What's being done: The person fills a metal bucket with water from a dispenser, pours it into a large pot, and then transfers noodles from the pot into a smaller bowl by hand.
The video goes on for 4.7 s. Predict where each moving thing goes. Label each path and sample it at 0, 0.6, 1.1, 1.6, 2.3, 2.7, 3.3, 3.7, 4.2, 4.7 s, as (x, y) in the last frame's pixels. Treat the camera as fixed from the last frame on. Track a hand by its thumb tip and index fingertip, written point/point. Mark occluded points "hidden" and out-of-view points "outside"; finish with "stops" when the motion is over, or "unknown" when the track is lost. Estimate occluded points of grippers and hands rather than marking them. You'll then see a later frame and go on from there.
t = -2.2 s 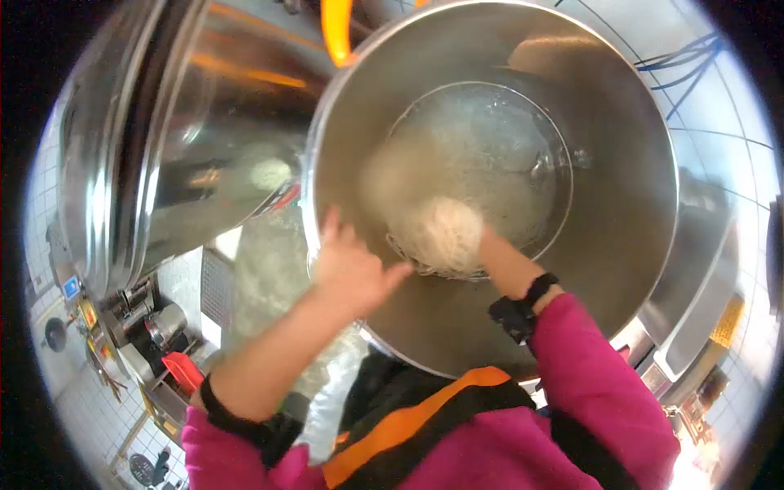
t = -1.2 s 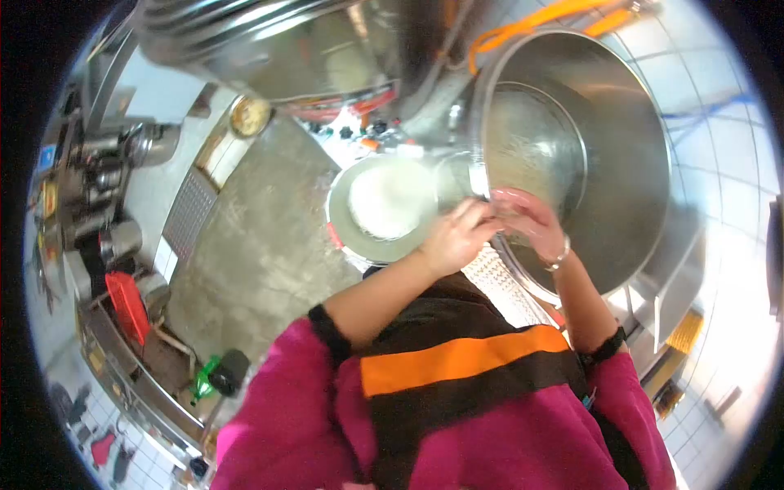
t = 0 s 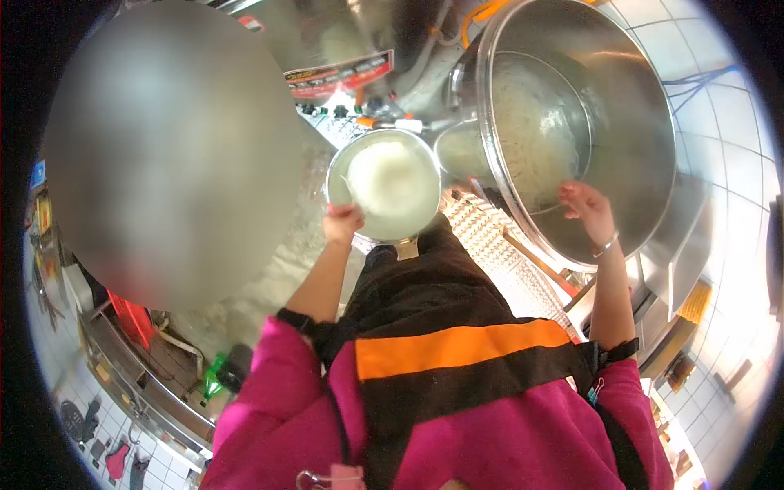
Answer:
bunch of white noodles: hidden hidden hidden (456, 157) (588, 153) (720, 170) (662, 151) hidden (394, 195) (382, 200)
left hand: (362, 211)/(358, 207) (510, 101)/(510, 101) (516, 119)/(524, 115) (515, 116)/(522, 112) (547, 102)/(523, 98) (632, 113)/(627, 134) (562, 104)/(559, 99) unknown
right hand: (572, 195)/(566, 184) (564, 155)/(568, 154) (519, 164)/(527, 159) (443, 147)/(446, 135) (590, 149)/(584, 127) unknown

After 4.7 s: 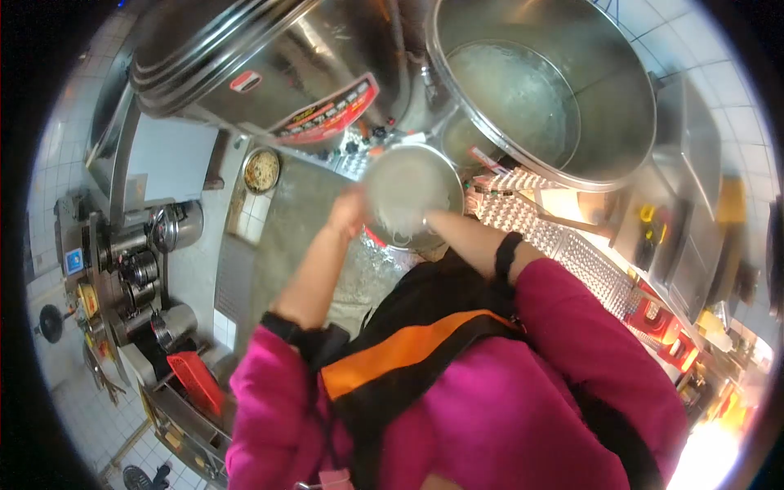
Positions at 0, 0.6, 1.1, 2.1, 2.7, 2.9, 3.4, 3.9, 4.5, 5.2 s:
bunch of white noodles: hidden hidden hidden (467, 146) (539, 122) (593, 75) (630, 37) (535, 81) (380, 179) (410, 202)
left hand: (369, 197)/(369, 187) (440, 47)/(444, 48) (459, 75)/(468, 66) (465, 77)/(475, 67) (505, 67)/(490, 65) (544, 51)/(541, 66) (567, 75)/(572, 101) (531, 46)/(538, 52) (241, 89)/(261, 93) (385, 203)/(390, 203)
right hand: (396, 217)/(394, 211) (588, 45)/(577, 48) (531, 105)/(535, 114) (457, 150)/(452, 148) (548, 120)/(534, 104) (616, 68)/(592, 49) unknown

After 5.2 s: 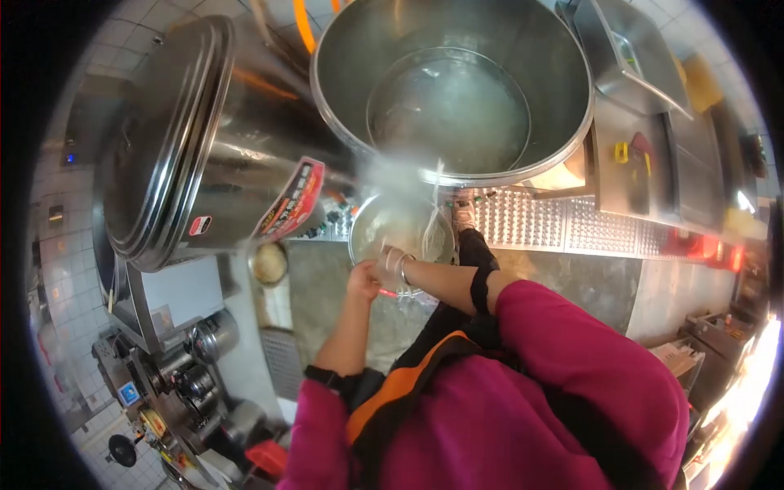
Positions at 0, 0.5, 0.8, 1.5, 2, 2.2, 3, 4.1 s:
left hand: (371, 259)/(377, 257) (376, 231)/(377, 224) (366, 263)/(368, 259) (437, 297)/(441, 300) (386, 273)/(379, 268) (301, 228)/(296, 219) (378, 99)/(370, 93) (398, 103)/(388, 110)
right hand: (377, 269)/(380, 261) (421, 265)/(422, 264) (464, 232)/(464, 232) (425, 289)/(422, 279) (397, 259)/(402, 248) (396, 155)/(379, 158) (481, 98)/(493, 96) (454, 118)/(446, 109)

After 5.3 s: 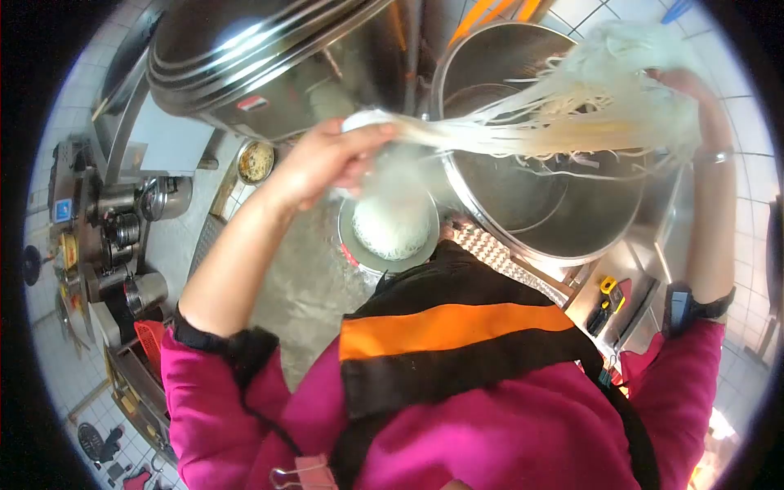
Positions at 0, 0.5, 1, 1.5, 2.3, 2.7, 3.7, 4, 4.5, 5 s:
metal bucket with red handle grip: (388, 228) (388, 228) (388, 228) (388, 228) (388, 228) (388, 228) (381, 235) (360, 245) (359, 251) (377, 243)
bunch of white noodles: (570, 116) (378, 158) (368, 222) hidden hidden hidden hidden hidden hidden hidden
left hand: (393, 127)/(374, 154) (324, 221)/(336, 217) (359, 226)/(372, 221) (411, 216)/(409, 202) (373, 231)/(379, 234) (370, 257)/(370, 246) (334, 248)/(328, 255) (318, 266)/(315, 277) (313, 267)/(312, 268) (345, 279)/(347, 282)
right hand: (674, 78)/(654, 72) (356, 189)/(344, 170) (361, 236)/(365, 213) (444, 258)/(437, 251) (481, 268)/(475, 258) (438, 249)/(441, 243) (425, 241)/(432, 244) (412, 236)/(411, 245) (422, 226)/(431, 223) (442, 245)/(442, 246)

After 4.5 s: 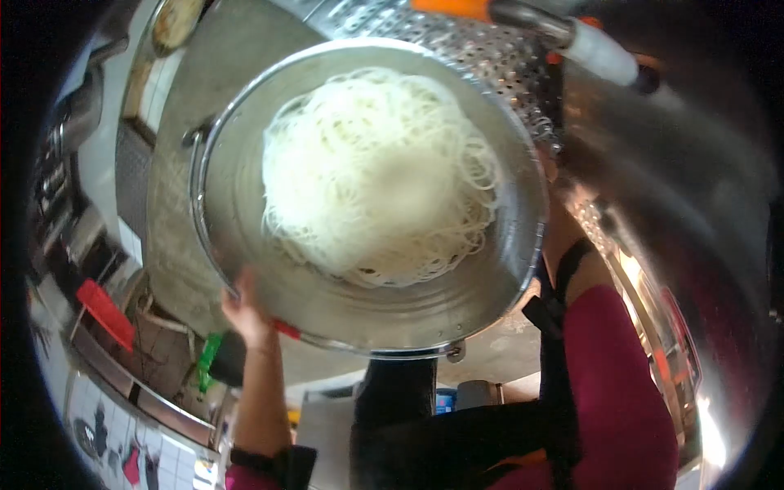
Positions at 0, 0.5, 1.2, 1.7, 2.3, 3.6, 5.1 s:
metal bucket with red handle grip: (370, 198) (422, 204) (501, 322) stops
left hand: (245, 272)/(246, 269) (327, 308)/(334, 298) (548, 487)/(568, 471) unknown
right hand: (514, 155)/(529, 154) (560, 237)/(555, 231) unknown

